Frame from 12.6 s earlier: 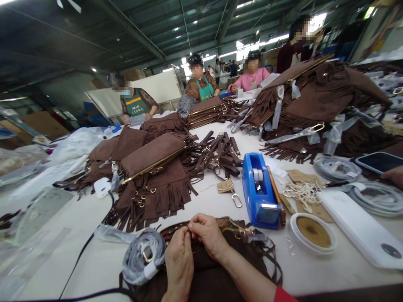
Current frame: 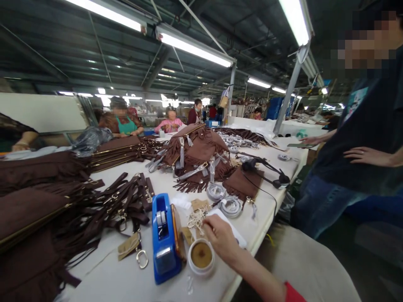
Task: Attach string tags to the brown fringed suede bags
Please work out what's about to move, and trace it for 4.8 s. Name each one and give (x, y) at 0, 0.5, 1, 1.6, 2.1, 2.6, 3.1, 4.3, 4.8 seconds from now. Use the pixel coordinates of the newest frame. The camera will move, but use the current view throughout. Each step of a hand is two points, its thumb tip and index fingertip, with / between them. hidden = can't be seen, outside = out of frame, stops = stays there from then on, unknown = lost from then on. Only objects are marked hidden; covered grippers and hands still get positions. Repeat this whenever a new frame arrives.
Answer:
kraft paper tag with white string: hidden (185, 232) (115, 255) (133, 239) outside outside outside outside outside
right hand: (205, 225)/(200, 229) (187, 239)/(187, 232) (119, 252)/(119, 254) (106, 254)/(104, 257) outside outside outside outside outside

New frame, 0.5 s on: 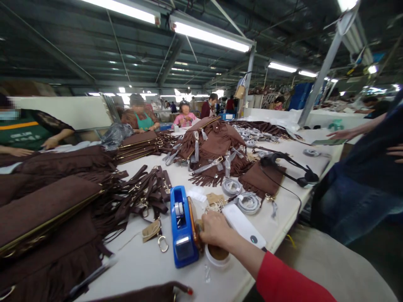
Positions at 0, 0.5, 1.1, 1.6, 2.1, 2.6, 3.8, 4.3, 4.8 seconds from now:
kraft paper tag with white string: (200, 225) (139, 240) (153, 227) (120, 278) (121, 280) (114, 289) (116, 288) (115, 286) (109, 295)
right hand: (203, 232)/(203, 225) (142, 238)/(142, 239) (131, 237)/(130, 240) outside (54, 279)/(48, 295) outside outside outside outside

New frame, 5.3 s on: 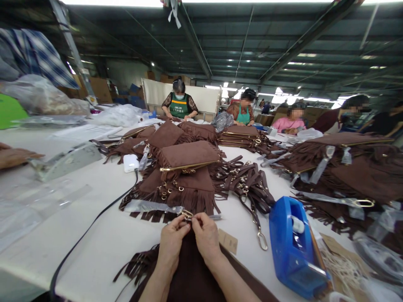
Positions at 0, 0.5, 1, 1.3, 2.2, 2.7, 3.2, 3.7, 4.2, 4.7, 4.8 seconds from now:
brown fringed suede bag: (191, 270) (189, 273) (188, 274) (188, 272) (190, 271) (192, 273) (198, 278) stops
kraft paper tag with white string: (227, 242) (226, 242) (219, 235) (218, 235) (218, 234) (217, 234) (208, 221) (211, 228) (210, 226) (195, 230) (188, 238)
left hand: (191, 224)/(188, 214) (185, 219)/(185, 221) (176, 218)/(176, 219) (175, 219)/(176, 220) (178, 220)/(177, 217) (182, 221)/(183, 221) (180, 221)/(181, 220) (179, 220)/(179, 221) (180, 220)/(182, 220) (177, 220)/(176, 221) (176, 220)/(175, 220)
right hand: (195, 218)/(192, 222) (195, 218)/(191, 221) (187, 220)/(181, 219) (187, 218)/(182, 217) (187, 218)/(182, 220) (188, 221)/(182, 223) (204, 218)/(201, 215) (214, 228)/(211, 223) (215, 231)/(213, 222) (198, 227)/(201, 228) (191, 237)/(194, 236)

